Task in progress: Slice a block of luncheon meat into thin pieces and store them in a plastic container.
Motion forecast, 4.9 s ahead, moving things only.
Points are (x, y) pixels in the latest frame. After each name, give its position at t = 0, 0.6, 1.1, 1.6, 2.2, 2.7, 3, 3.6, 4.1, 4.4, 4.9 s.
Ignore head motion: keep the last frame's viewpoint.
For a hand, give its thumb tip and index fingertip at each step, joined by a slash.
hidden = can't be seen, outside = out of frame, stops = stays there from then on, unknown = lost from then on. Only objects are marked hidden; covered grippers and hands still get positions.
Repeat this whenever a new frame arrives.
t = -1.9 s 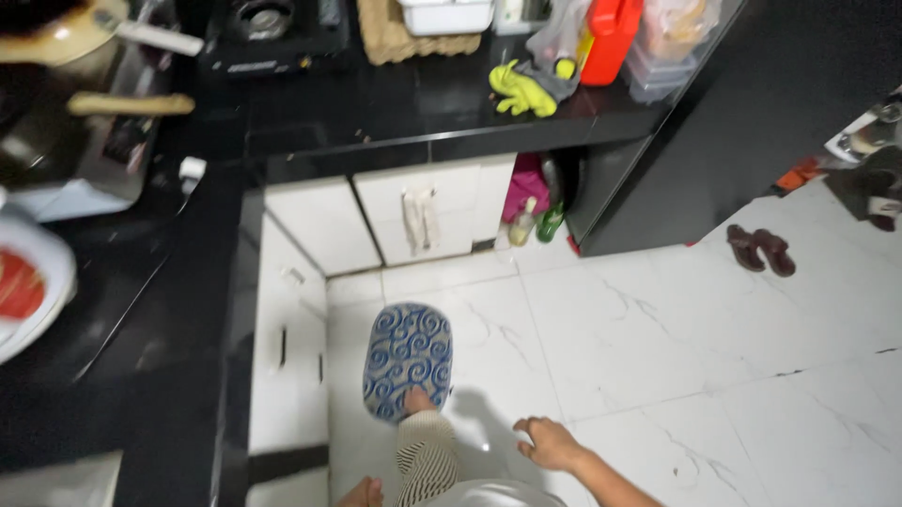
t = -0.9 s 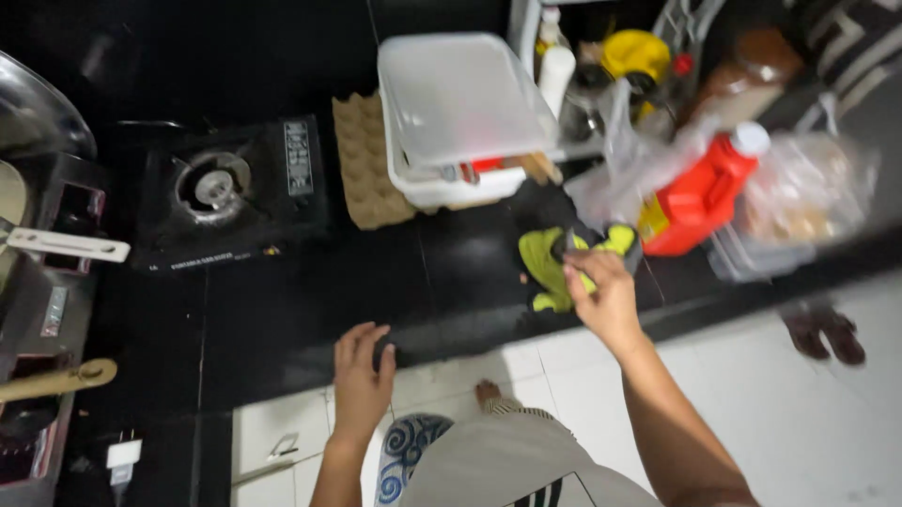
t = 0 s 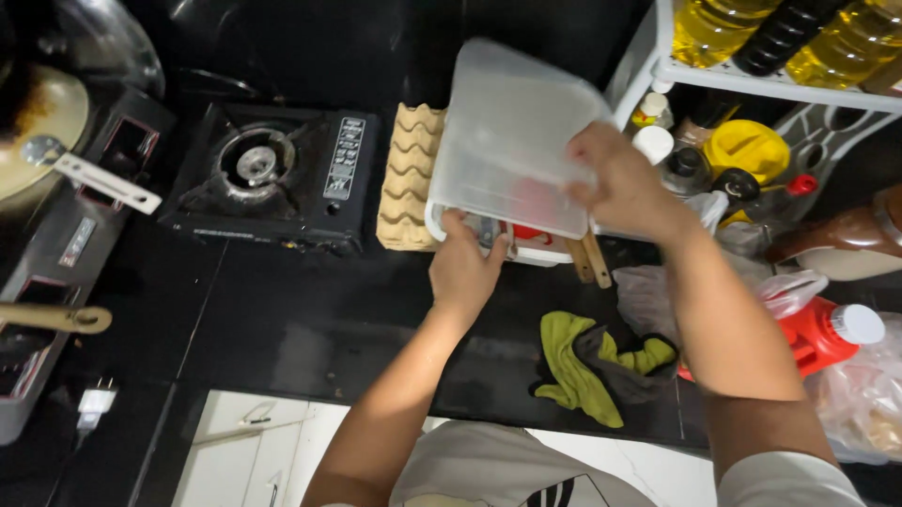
clear plastic container lid: (519, 138) (604, 85) (635, 81) (328, 395) outside outside stops
kitchen knife with pale handle: (488, 230) (468, 197) (334, 190) outside outside outside outside outside outside outside outside
left hand: (504, 242)/(465, 219) (459, 188)/(461, 196) (340, 282)/(348, 250) outside outside outside outside outside outside outside outside
right hand: (567, 189)/(571, 154) (663, 164)/(688, 140) (703, 161)/(725, 110) unknown

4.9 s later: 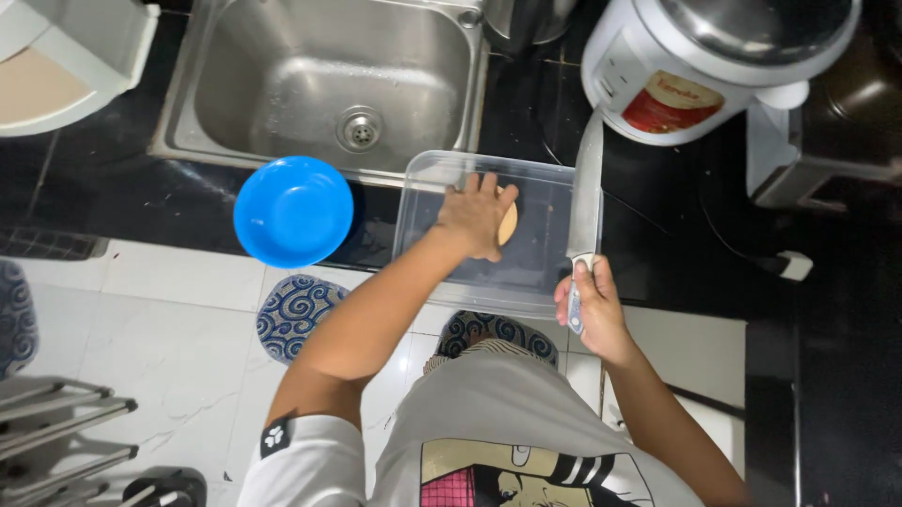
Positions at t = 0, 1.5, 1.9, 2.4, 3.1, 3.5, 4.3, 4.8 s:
kitchen knife with pale handle: (584, 223) (527, 238) (528, 237) (527, 237) (526, 247) (525, 247) (504, 233) (499, 241)
round block of luncheon meat: (492, 221) (495, 212) (496, 210) (496, 209) (496, 207) (493, 210) (476, 199) (471, 202)
left hand: (492, 259)/(508, 196) (507, 241)/(465, 191) (505, 242)/(467, 193) (505, 241)/(466, 190) (503, 240)/(465, 192) (506, 254)/(458, 188) (488, 238)/(443, 189) (485, 236)/(435, 188)
right hand: (577, 267)/(573, 263) (550, 273)/(555, 266) (548, 267)/(553, 258) (544, 266)/(550, 255) (539, 263)/(545, 255) (537, 264)/(542, 255) (518, 255)/(517, 247) (509, 262)/(509, 259)

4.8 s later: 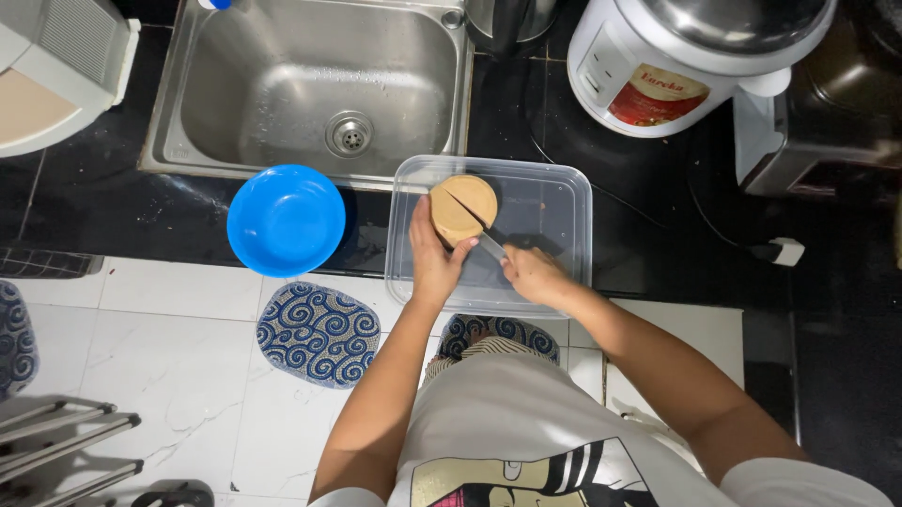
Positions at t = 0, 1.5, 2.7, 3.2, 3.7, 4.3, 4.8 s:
kitchen knife with pale handle: (492, 245) (562, 250) (540, 257) (540, 253) (531, 243) (519, 239) (514, 234)
round block of luncheon meat: (462, 208) (463, 223) (468, 225) (469, 226) (477, 219) stops
left hand: (478, 242)/(426, 196) (494, 217)/(500, 196) (451, 246)/(441, 204) (442, 217)/(442, 201) (491, 248)/(474, 191) stops
right hand: (503, 266)/(503, 262) (581, 293)/(584, 291) (558, 286)/(560, 279) (559, 284)/(560, 276) (552, 287)/(546, 242) (546, 287)/(530, 234) (540, 288)/(524, 234)

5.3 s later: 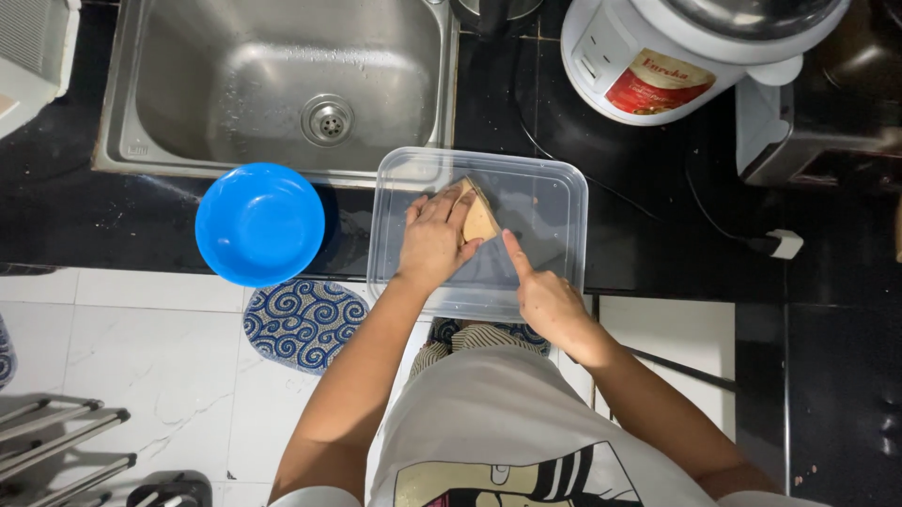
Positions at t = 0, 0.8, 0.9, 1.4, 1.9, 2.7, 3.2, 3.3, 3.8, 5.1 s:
kitchen knife with pale handle: (503, 234) (501, 237) (501, 237) (506, 242) (538, 269) (514, 254) (512, 253) (512, 253) (501, 246) (527, 277)
right hand: (526, 295)/(506, 238) (516, 291)/(500, 237) (518, 292)/(502, 238) (524, 305)/(504, 246) (566, 329)/(554, 276) (535, 307)/(535, 280) (535, 305)/(539, 277) (534, 305)/(539, 278) (515, 290)/(520, 270) (562, 330)/(556, 305)

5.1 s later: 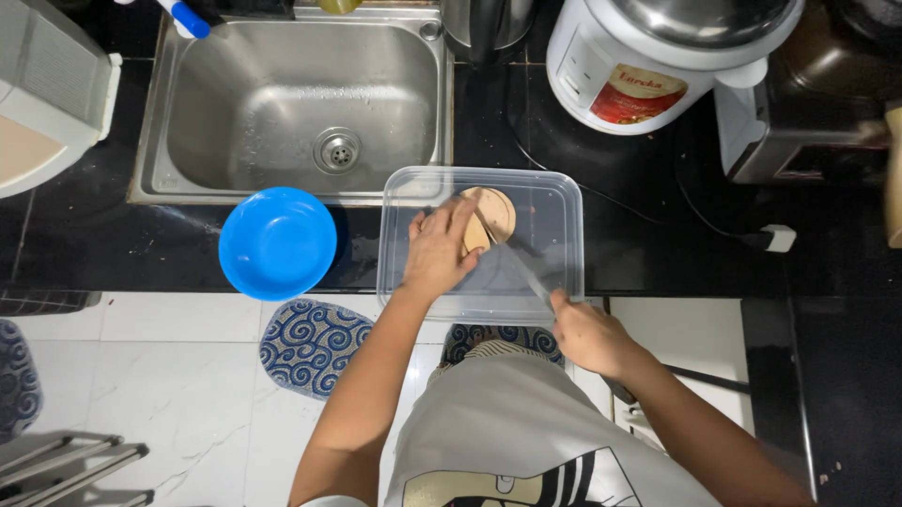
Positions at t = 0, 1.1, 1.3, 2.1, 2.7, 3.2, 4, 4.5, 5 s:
kitchen knife with pale handle: (528, 276) (497, 246) (494, 244) (512, 272) (508, 263) (504, 261) (489, 251) (496, 260) (514, 267)
left hand: (480, 252)/(475, 200) (476, 252)/(462, 219) (474, 251)/(462, 218) (473, 252)/(474, 210) (475, 251)/(459, 210) (469, 249)/(456, 218) (469, 248)/(456, 216) (469, 247)/(466, 211) (470, 249)/(452, 205)
right hand: (564, 324)/(559, 302) (509, 283)/(512, 262) (502, 282)/(506, 260) (534, 315)/(529, 302) (532, 310)/(529, 279) (524, 305)/(522, 282) (498, 286)/(499, 262) (511, 304)/(511, 292) (539, 314)/(539, 284)

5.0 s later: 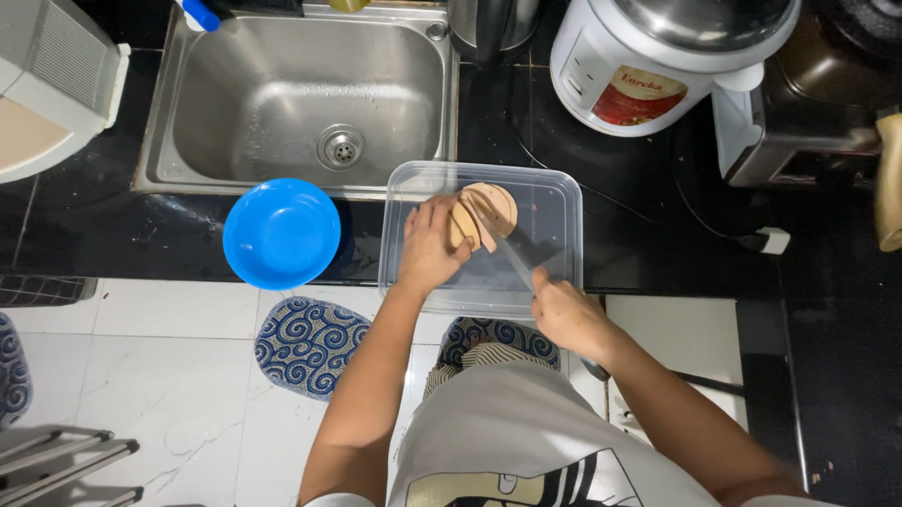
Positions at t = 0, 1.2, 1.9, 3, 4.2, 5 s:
kitchen knife with pale handle: (517, 262) (491, 250) (483, 254) (489, 255) (502, 256) (555, 269)
left hand: (474, 244)/(457, 200) (468, 245)/(453, 215) (468, 246)/(452, 216) (469, 242)/(460, 211) (478, 221)/(457, 193) (503, 244)/(509, 195)
right hand: (541, 307)/(541, 279) (505, 288)/(508, 270) (499, 280)/(501, 260) (501, 287)/(497, 271) (520, 293)/(510, 275) (574, 307)/(574, 294)

